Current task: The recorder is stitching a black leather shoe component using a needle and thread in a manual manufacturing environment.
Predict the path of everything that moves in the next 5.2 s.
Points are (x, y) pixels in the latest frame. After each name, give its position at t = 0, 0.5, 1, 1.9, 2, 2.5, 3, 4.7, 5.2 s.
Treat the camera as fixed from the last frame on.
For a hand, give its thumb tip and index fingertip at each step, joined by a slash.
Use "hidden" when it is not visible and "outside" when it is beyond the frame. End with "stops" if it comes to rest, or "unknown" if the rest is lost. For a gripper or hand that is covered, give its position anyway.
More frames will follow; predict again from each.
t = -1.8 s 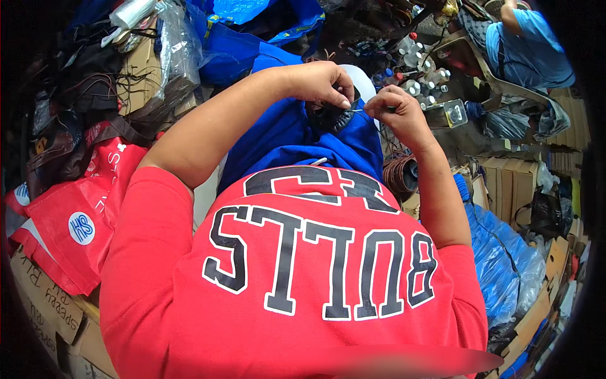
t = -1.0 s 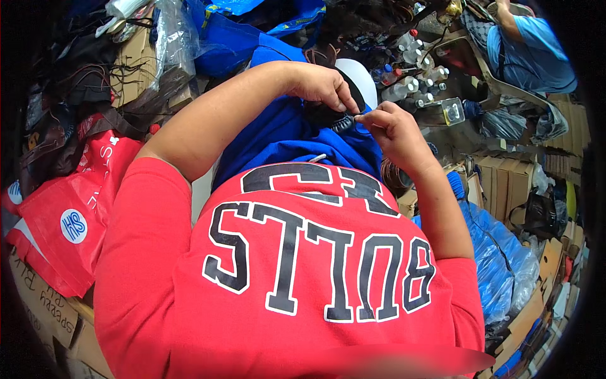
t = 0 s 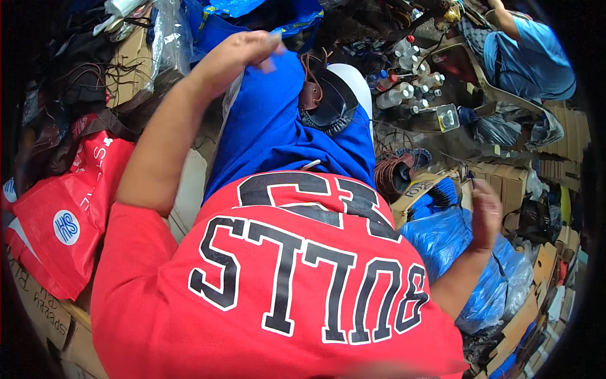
black leather shoe upper: (328, 100) (328, 100) (335, 115) (333, 113) (333, 113) (335, 115) (332, 114) (339, 108) (340, 105)
sewing needle with thread: (471, 180) (417, 208) (359, 111) (358, 122) (358, 123) (357, 122) (354, 118) (354, 121) (344, 115)
left hand: (283, 50)/(269, 67) (262, 5)/(267, 27) (355, 113)/(353, 102) (350, 112)/(354, 111) (349, 112)/(354, 112) (349, 116)/(357, 116) (345, 114)/(354, 109) (333, 110)/(344, 110) (328, 115)/(339, 108)
right hand: (483, 202)/(480, 190) (427, 218)/(421, 210) (360, 124)/(367, 129) (371, 131)/(365, 125) (371, 132)/(365, 126) (370, 131)/(364, 123) (361, 128)/(358, 121) (368, 134)/(356, 121) (361, 132)/(354, 117)

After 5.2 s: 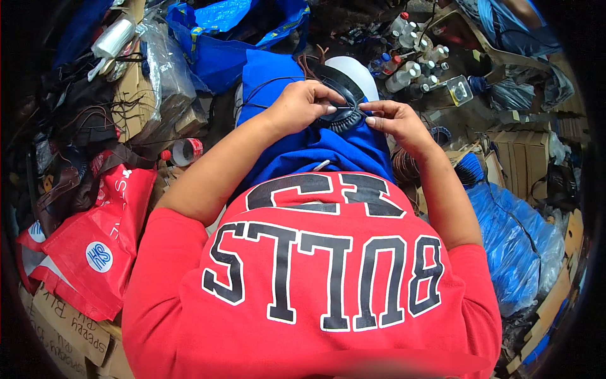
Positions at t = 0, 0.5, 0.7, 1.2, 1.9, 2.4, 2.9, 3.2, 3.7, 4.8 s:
black leather shoe upper: (341, 99) (343, 96) (336, 106) (332, 98) (335, 98) (344, 102) (333, 98) (333, 99) (340, 95) (329, 96)
sewing needle with thread: (348, 108) (354, 112) (354, 108) (354, 105) (357, 109) (400, 99) (339, 102) (341, 103) (358, 105) (357, 106)
left hand: (333, 111)/(342, 102) (346, 112)/(348, 107) (345, 101)/(341, 101) (344, 60)/(335, 54) (322, 103)/(319, 97) (333, 105)/(337, 102) (304, 84)/(291, 82) (312, 93)/(315, 85) (329, 109)/(329, 106) (248, 22)/(269, 20)
right hand: (368, 122)/(359, 108) (360, 117)/(358, 111) (358, 116)/(361, 114) (359, 113)/(362, 113) (367, 115)/(370, 115) (404, 103)/(405, 103) (373, 111)/(372, 113) (375, 114)/(371, 115) (373, 115)/(370, 115) (371, 111)/(369, 110)

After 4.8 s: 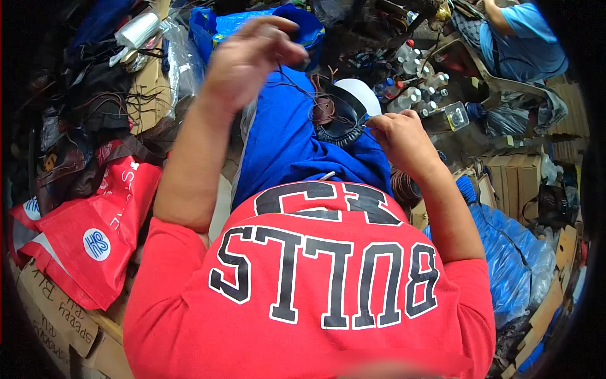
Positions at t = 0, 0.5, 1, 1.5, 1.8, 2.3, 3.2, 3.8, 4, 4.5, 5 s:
black leather shoe upper: (338, 114) (344, 103) (340, 115) (340, 115) (340, 115) (341, 122) (342, 127) (341, 117) stops
sewing needle with thread: (364, 124) (379, 133) (398, 109) (466, 162) (491, 208) (370, 122) (362, 133) (392, 141) (486, 169) (422, 192) (366, 115)
left hand: (280, 36)/(298, 37) (369, 131)/(364, 124) (331, 76)/(339, 89) (93, 69)/(87, 68) (106, 79)/(100, 79) (359, 124)/(357, 117) (351, 133)/(358, 130) (324, 131)/(326, 119) (263, 115)/(255, 115) (251, 38)/(246, 63) (311, 123)/(330, 92)
right hand: (376, 130)/(375, 129) (389, 152)/(389, 153) (429, 105)/(416, 101) (472, 171)/(471, 163) (487, 205)/(486, 196) (379, 127)/(376, 121) (379, 142)/(368, 137) (413, 139)/(405, 143) (512, 172)/(509, 162) (422, 192)/(426, 199) (371, 117)/(368, 98)

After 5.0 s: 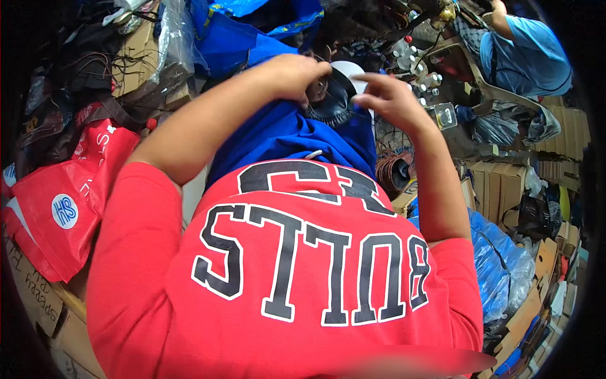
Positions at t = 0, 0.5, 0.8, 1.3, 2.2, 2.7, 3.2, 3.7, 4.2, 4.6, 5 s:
black leather shoe upper: (329, 97) (331, 82) (337, 65) (337, 75) (337, 73) (332, 70) (337, 71) (334, 73) (343, 74) (349, 76) (335, 85)
sewing needle with thread: (356, 98) (359, 105) (361, 108) (363, 115) (359, 123) (364, 120) (374, 115) hidden hidden hidden (349, 100)
left hand: (298, 100)/(322, 71) (297, 101)/(297, 79) (311, 83)/(302, 64) (300, 79)/(302, 61) (298, 84)/(307, 83) (288, 82)/(296, 81) (301, 74)/(308, 73) (280, 58)/(278, 55) (83, 34)/(75, 44) unknown
right hand: (362, 100)/(360, 81) (336, 121)/(348, 116) (356, 108)/(363, 114) (358, 101)/(363, 115) (351, 107)/(357, 120) (355, 102)/(360, 113) (365, 97)/(363, 108) (355, 98)/(357, 108) (363, 99)/(369, 112) (368, 103)/(374, 115) (347, 101)/(352, 106)

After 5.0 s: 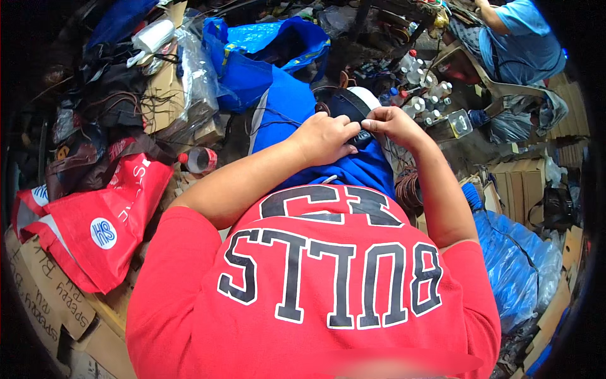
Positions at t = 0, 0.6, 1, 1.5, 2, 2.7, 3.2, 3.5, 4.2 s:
black leather shoe upper: (348, 112) (352, 117) (349, 125) (350, 130) (348, 131) (348, 132) (347, 119) stops
sewing needle with thread: (364, 124) (379, 144) (400, 129) (377, 131) (371, 135) (369, 136) (367, 141) stops
left hand: (350, 153)/(351, 133) (351, 159)/(354, 144) (357, 122)/(358, 116) (368, 124)/(370, 123) (363, 132)/(370, 132) (360, 130)/(369, 124) (329, 120)/(323, 115) (256, 72)/(270, 66) (326, 140)/(331, 136)
right hand: (362, 125)/(367, 129) (384, 151)/(395, 155) (416, 145)/(409, 137) (392, 138)/(384, 131) (388, 143)/(379, 134) (375, 142)/(374, 136) (381, 154)/(372, 145) stops

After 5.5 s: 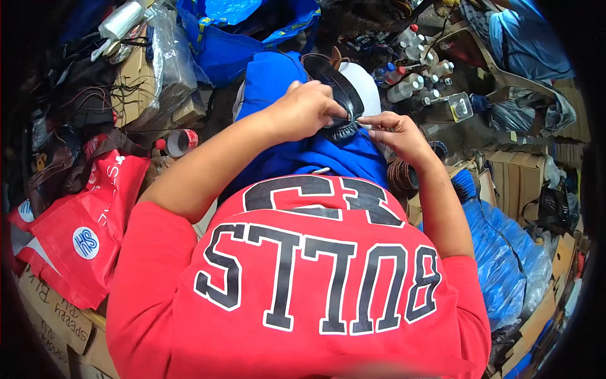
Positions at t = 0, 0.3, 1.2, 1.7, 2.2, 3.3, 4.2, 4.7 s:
black leather shoe upper: (339, 100) (340, 101) (341, 102) (342, 101) (337, 97) (330, 107) (333, 113) (334, 115)
sewing needle with thread: (356, 120) (361, 122) (402, 123) (371, 126) (382, 113) (374, 131) (367, 111) (356, 120)
left hand: (331, 122)/(342, 119) (339, 121)/(340, 115) (337, 119)/(341, 116) (337, 121)/(341, 118) (336, 120)/(339, 116) (259, 105)/(264, 103) (344, 111)/(352, 101) (343, 118)/(352, 114)
right hand: (370, 135)/(359, 123) (365, 131)/(358, 119) (403, 123)/(402, 124) (377, 141)/(379, 140) (388, 118)/(389, 113) (396, 134)/(386, 131) (376, 118)/(372, 110) (363, 128)/(360, 122)

